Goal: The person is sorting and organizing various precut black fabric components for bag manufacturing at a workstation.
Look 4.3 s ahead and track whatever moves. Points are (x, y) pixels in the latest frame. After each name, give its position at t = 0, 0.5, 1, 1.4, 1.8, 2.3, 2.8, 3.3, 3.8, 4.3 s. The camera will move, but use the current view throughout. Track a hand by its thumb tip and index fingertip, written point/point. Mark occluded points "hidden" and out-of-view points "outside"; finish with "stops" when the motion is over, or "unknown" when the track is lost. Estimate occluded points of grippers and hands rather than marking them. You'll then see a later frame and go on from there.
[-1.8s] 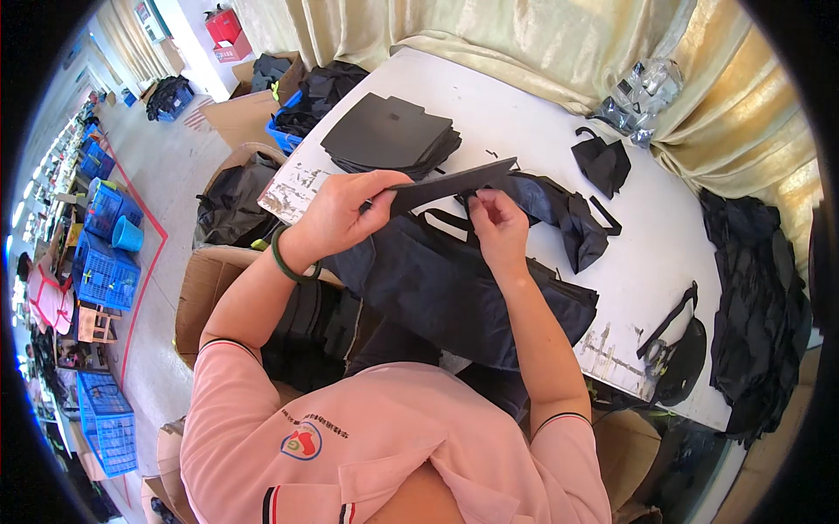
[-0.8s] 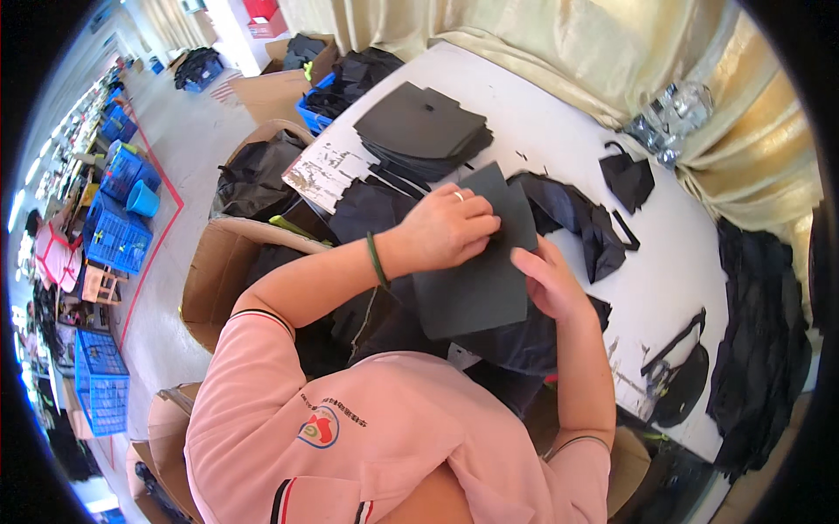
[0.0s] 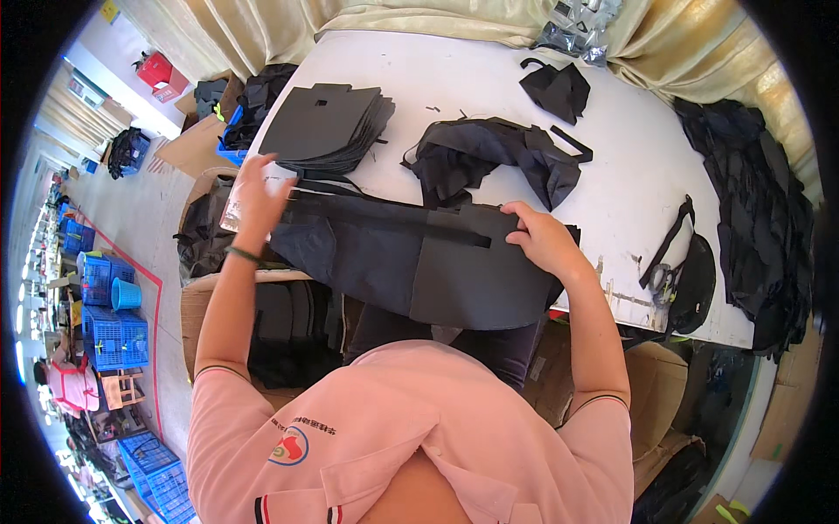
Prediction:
long black fabric piece with strap: (498, 147) (498, 147) (498, 147) (498, 147) (489, 141) (500, 94) (310, 38) (455, 159) (397, 263) (421, 262)
left hand: (288, 184)/(276, 167) (466, 253)/(496, 231) (473, 249)/(505, 219) (460, 310)/(493, 267) (472, 215)/(475, 194) (412, 104)/(414, 84) (436, 118)/(461, 56) (332, 197)/(348, 172) (303, 220)/(292, 197) (352, 213)/(350, 189)
right hand: (508, 242)/(505, 213) (505, 255)/(501, 214) (502, 247)/(500, 212) (551, 183)/(565, 180) (546, 128)/(554, 117) (526, 44)/(527, 37) unknown

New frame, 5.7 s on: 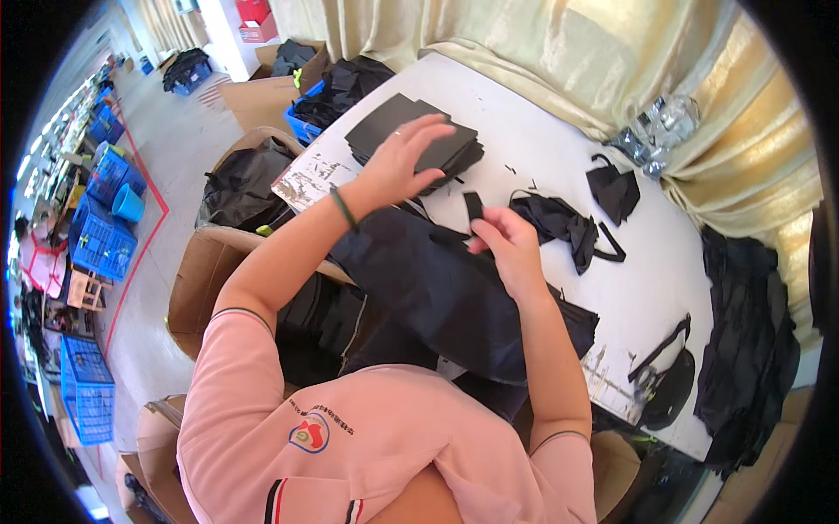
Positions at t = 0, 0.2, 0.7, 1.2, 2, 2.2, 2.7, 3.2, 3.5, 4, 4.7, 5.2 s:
dark grey slotted stiff panel: (406, 134) (401, 131) (395, 130) (414, 179) (449, 268) (452, 278) (470, 294) (485, 309) (500, 325) (503, 325) stops
long black fabric piece with strap: (446, 291) (420, 284) (400, 304) (441, 302) (300, 264) (275, 284) (351, 378) (410, 261) (403, 261) (431, 270) stops
left hand: (434, 175)/(449, 138) (392, 173)/(398, 141) (405, 153)/(416, 136) (363, 212)/(374, 192) (451, 265)/(453, 215) (460, 250)/(455, 231) (488, 249)/(483, 235) (299, 131)/(304, 121) (300, 160)/(297, 166) (499, 282)/(522, 258) (510, 308)/(543, 294) (475, 358)/(518, 323)
right hand: (475, 223)/(472, 214) (479, 233)/(475, 230) (495, 223)/(489, 223) (475, 205)/(478, 198) (479, 243)/(482, 214) (483, 254)/(481, 227) (517, 269)/(514, 234) (522, 300)/(527, 277) (529, 312)/(536, 285) (529, 320)/(538, 283) (535, 314)/(546, 276) (566, 247)/(585, 239)

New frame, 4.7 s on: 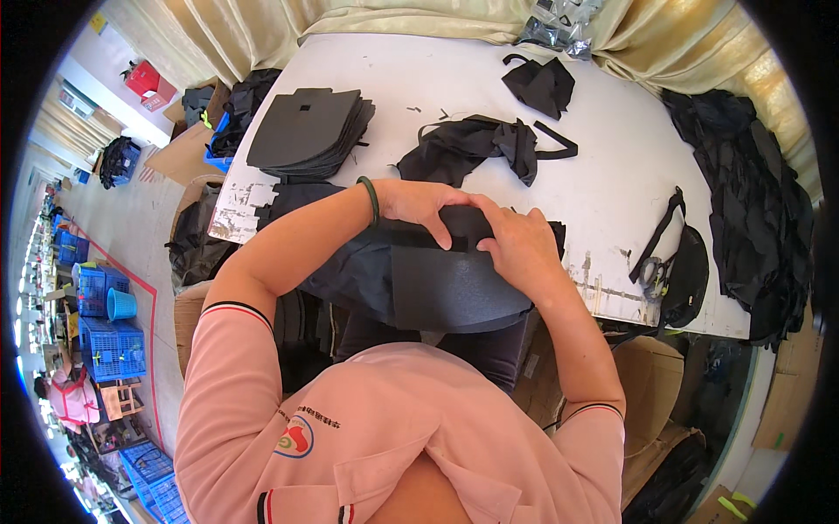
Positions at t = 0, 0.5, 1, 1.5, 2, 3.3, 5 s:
long black fabric piece with strap: (472, 144) (472, 144) (466, 145) (439, 58) (409, 182) (388, 260) (349, 256)
left hand: (452, 251)/(488, 222) (447, 313)/(476, 262) (447, 287)/(462, 254) (379, 131)/(381, 113) (455, 164)/(496, 123) (299, 228)/(288, 213) (305, 161)/(303, 139)
right hand: (488, 247)/(482, 202) (511, 162)/(529, 146) (517, 130)/(533, 131) (505, 37)/(503, 42) (484, 140)/(504, 140) (542, 261)/(542, 249) (380, 193)/(376, 185)

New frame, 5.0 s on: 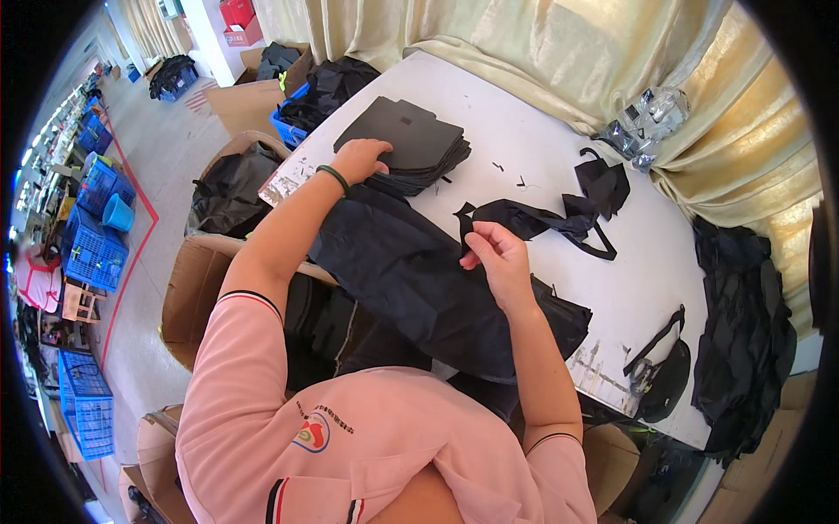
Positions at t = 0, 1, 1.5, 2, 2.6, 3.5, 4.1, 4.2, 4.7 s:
dark grey slotted stiff panel: (400, 135) (468, 225) (445, 252) (458, 291) (496, 322) (500, 328) stops
long black fabric piece with strap: (426, 282) (443, 311) (504, 339) (393, 253) (459, 306) stops
left hand: (386, 169)/(391, 148) (383, 242)/(405, 221) (455, 224)/(467, 209) (373, 150)/(375, 153) (411, 222)/(417, 196) (490, 309)/(519, 295) (504, 305)/(525, 289) (509, 304)/(535, 281) (473, 357)/(512, 318)
right hand: (470, 236)/(467, 227) (488, 214)/(490, 204) (505, 226)/(478, 217) (510, 285)/(512, 268) (528, 313)/(541, 297) (531, 320)/(544, 308) (535, 320)/(548, 309) (534, 318)/(549, 307) (556, 246)/(563, 221)

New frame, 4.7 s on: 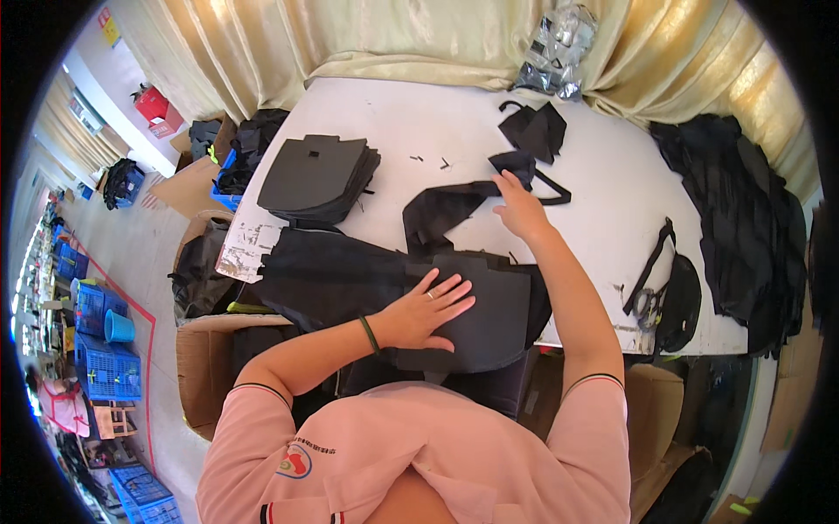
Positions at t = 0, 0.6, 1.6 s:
long black fabric piece with strap: (459, 200) (389, 167) (429, 231)
left hand: (450, 352)/(474, 301) (396, 175)/(397, 148) (454, 196)/(446, 173)
right hand: (501, 210)/(498, 183) (444, 241)/(433, 230) (458, 183)/(443, 107)

